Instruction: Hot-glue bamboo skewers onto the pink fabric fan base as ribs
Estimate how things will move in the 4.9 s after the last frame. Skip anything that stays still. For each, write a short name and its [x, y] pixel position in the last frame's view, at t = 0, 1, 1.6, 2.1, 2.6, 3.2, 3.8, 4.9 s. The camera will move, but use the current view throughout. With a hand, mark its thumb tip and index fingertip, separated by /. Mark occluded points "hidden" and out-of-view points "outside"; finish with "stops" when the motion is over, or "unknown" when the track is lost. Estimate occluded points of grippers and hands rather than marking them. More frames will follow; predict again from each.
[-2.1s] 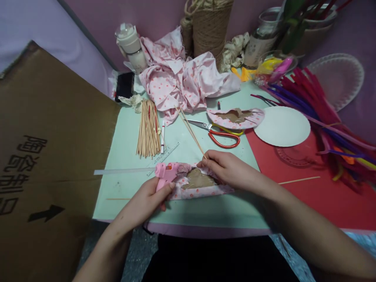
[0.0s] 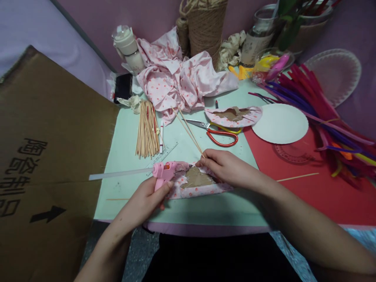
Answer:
pink hot glue gun: [165, 172] [162, 181] [164, 188] [169, 195] [169, 194] [169, 194] [168, 193] [164, 202]
bamboo skewer: [193, 136] [200, 132] [184, 127] [182, 132] [184, 137] [183, 138] [184, 138] [182, 143]
left hand: [174, 181]/[163, 198] [170, 189]/[162, 206] [171, 196]/[168, 214] [175, 206]/[179, 212] [176, 205]/[179, 212] [175, 205]/[177, 211] [175, 204]/[178, 209] [171, 215]/[175, 218]
right hand: [201, 160]/[206, 168] [205, 155]/[208, 163] [186, 141]/[189, 146] [185, 147]/[189, 150] [184, 148]/[188, 151] [185, 150]/[189, 151] [185, 152]/[190, 150] [202, 175]/[197, 171]

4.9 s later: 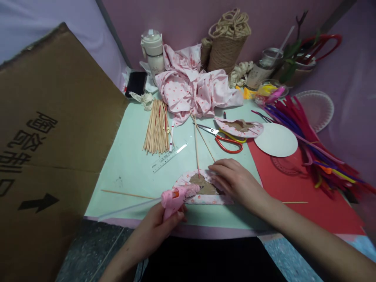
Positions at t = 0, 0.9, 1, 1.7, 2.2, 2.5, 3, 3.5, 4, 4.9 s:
pink hot glue gun: [174, 199] [162, 194] [162, 191] [165, 195] [165, 195] [165, 194] [166, 195] [166, 195] [166, 194] [159, 204]
bamboo skewer: [196, 143] [195, 141] [195, 141] [194, 143] [194, 142] [194, 143] [194, 143] [194, 143] [194, 142] [194, 154]
left hand: [184, 211]/[184, 216] [177, 200]/[182, 202] [177, 194]/[185, 196] [177, 198]/[183, 191] [178, 197]/[184, 190] [178, 197]/[184, 190] [180, 198]/[185, 192] [179, 196]/[186, 191] [180, 196]/[183, 189] [173, 206]/[181, 196]
right hand: [213, 175]/[207, 171] [197, 164]/[195, 168] [197, 164]/[196, 168] [195, 167]/[195, 171] [196, 167]/[196, 171] [196, 166]/[196, 171] [196, 167]/[196, 171] [196, 166]/[196, 171] [196, 166]/[192, 169] [210, 217]/[210, 176]

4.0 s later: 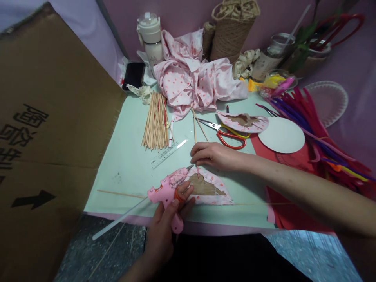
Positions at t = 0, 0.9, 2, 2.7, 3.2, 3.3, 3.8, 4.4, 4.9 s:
pink hot glue gun: [165, 191] [157, 202] [154, 200] [154, 202] [153, 202] [153, 201] [150, 208] [145, 215] [154, 213]
bamboo skewer: [194, 137] [194, 145] stops
bamboo skewer: [203, 132] [203, 132] [203, 132] [203, 132] [203, 132] [203, 132] [203, 132] [228, 138] [263, 148]
left hand: [178, 193]/[182, 186] [172, 204]/[180, 193] [167, 201]/[173, 194] [168, 203]/[173, 196] [169, 202]/[174, 196] [169, 202]/[174, 196] [168, 210]/[174, 203] [166, 219]/[172, 213] [170, 221]/[177, 221]
right hand: [196, 162]/[192, 166] [210, 214]/[210, 173] [204, 217]/[194, 167] [204, 215]/[194, 170] [205, 220]/[195, 173] [207, 215]/[204, 167] [229, 137]/[225, 140] [223, 156]/[224, 158] [240, 180]/[241, 179]

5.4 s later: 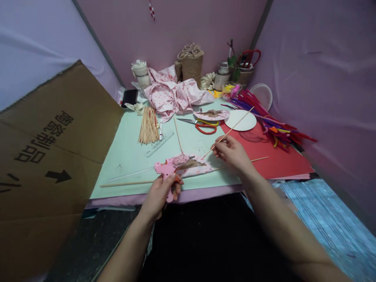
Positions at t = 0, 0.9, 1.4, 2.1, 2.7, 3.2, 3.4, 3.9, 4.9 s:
pink hot glue gun: [167, 168] [170, 168] [171, 170] [184, 166] [191, 160] [192, 159] [191, 159] [193, 159] [195, 159]
bamboo skewer: [229, 132] [241, 143] [246, 152] [257, 160] [252, 168] [251, 170] stops
left hand: [177, 171]/[181, 182] [179, 172]/[183, 182] [180, 173]/[183, 185] [192, 175]/[187, 186] [200, 170]/[190, 181] [204, 172]/[192, 178] [205, 171]/[193, 175] [206, 171]/[193, 177] [210, 170]/[194, 178]
right hand: [214, 144]/[218, 142] [224, 152]/[219, 154] [225, 155]/[220, 156] [231, 162]/[227, 161] [232, 175]/[224, 174] [232, 176]/[225, 175] stops

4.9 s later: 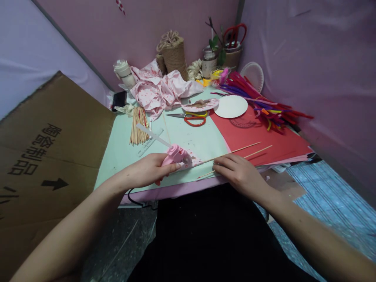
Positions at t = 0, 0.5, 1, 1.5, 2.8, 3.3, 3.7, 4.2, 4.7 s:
pink hot glue gun: [175, 155] [177, 154] [179, 152] [184, 150] [178, 153] [178, 154] [168, 152] [164, 156] [164, 155]
bamboo skewer: [236, 161] [237, 161] [238, 161] [239, 162] [237, 163] [238, 161] [239, 151] [232, 145] [227, 151]
left hand: [188, 165]/[178, 174] [189, 165]/[173, 174] [192, 163]/[173, 172] [195, 160]/[177, 170] [188, 163]/[168, 173] [189, 164]/[168, 174] [177, 162]/[168, 175] [172, 162]/[171, 178] [172, 160]/[172, 172]
right hand: [221, 170]/[212, 169] [223, 169]/[213, 169] [222, 171]/[214, 169] [223, 171]/[215, 169] [221, 172]/[214, 170] [224, 169]/[215, 167] [223, 157]/[216, 155] [216, 153]/[208, 153] [216, 156]/[206, 154]

